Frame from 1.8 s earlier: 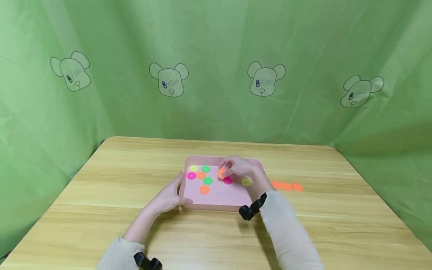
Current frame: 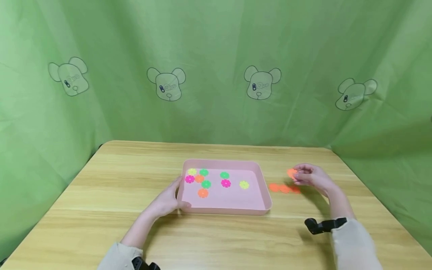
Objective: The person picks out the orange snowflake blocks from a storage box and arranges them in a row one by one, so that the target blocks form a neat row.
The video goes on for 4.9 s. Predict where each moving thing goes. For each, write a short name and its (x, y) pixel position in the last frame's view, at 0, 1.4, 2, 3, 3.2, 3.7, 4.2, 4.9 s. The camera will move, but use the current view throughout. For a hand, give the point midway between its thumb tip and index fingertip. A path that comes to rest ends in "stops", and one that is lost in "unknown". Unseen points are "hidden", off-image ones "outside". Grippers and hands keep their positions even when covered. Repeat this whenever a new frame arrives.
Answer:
orange snowflake block: (292, 173) (305, 188) stops
right hand: (303, 173) (315, 186) (315, 186) (318, 182) (313, 175) (292, 162) (262, 154) (227, 157)

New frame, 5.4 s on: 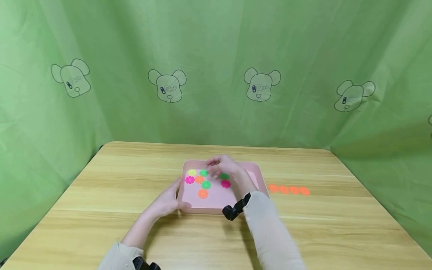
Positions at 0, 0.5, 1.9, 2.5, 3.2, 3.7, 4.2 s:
orange snowflake block: (199, 179) (199, 179) (202, 177) (203, 176) (216, 168) (234, 165) (257, 165)
right hand: (217, 167) (210, 174) (210, 177) (213, 172) (226, 166) (245, 162) (270, 162)

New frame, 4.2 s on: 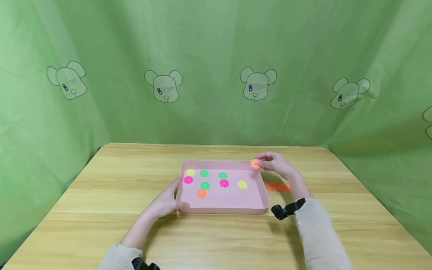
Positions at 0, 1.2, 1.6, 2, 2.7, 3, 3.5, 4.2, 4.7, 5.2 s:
orange snowflake block: (255, 164) (308, 181) (313, 184) (315, 187) stops
right hand: (267, 161) (319, 179) (322, 183) (325, 186) (324, 185) (324, 185) (321, 179) (295, 165) (262, 159) (226, 166)

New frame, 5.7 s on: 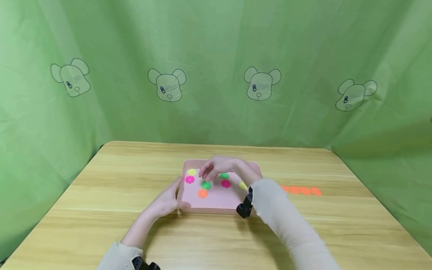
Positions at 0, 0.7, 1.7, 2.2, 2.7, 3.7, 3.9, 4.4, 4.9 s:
orange snowflake block: (203, 194) (203, 193) (205, 192) (207, 187) (222, 177) (270, 175) (284, 178) (314, 183) (330, 188)
right hand: (214, 178) (214, 190) (217, 188) (219, 183) (234, 175) (282, 174) (295, 177) (327, 183) (342, 187)

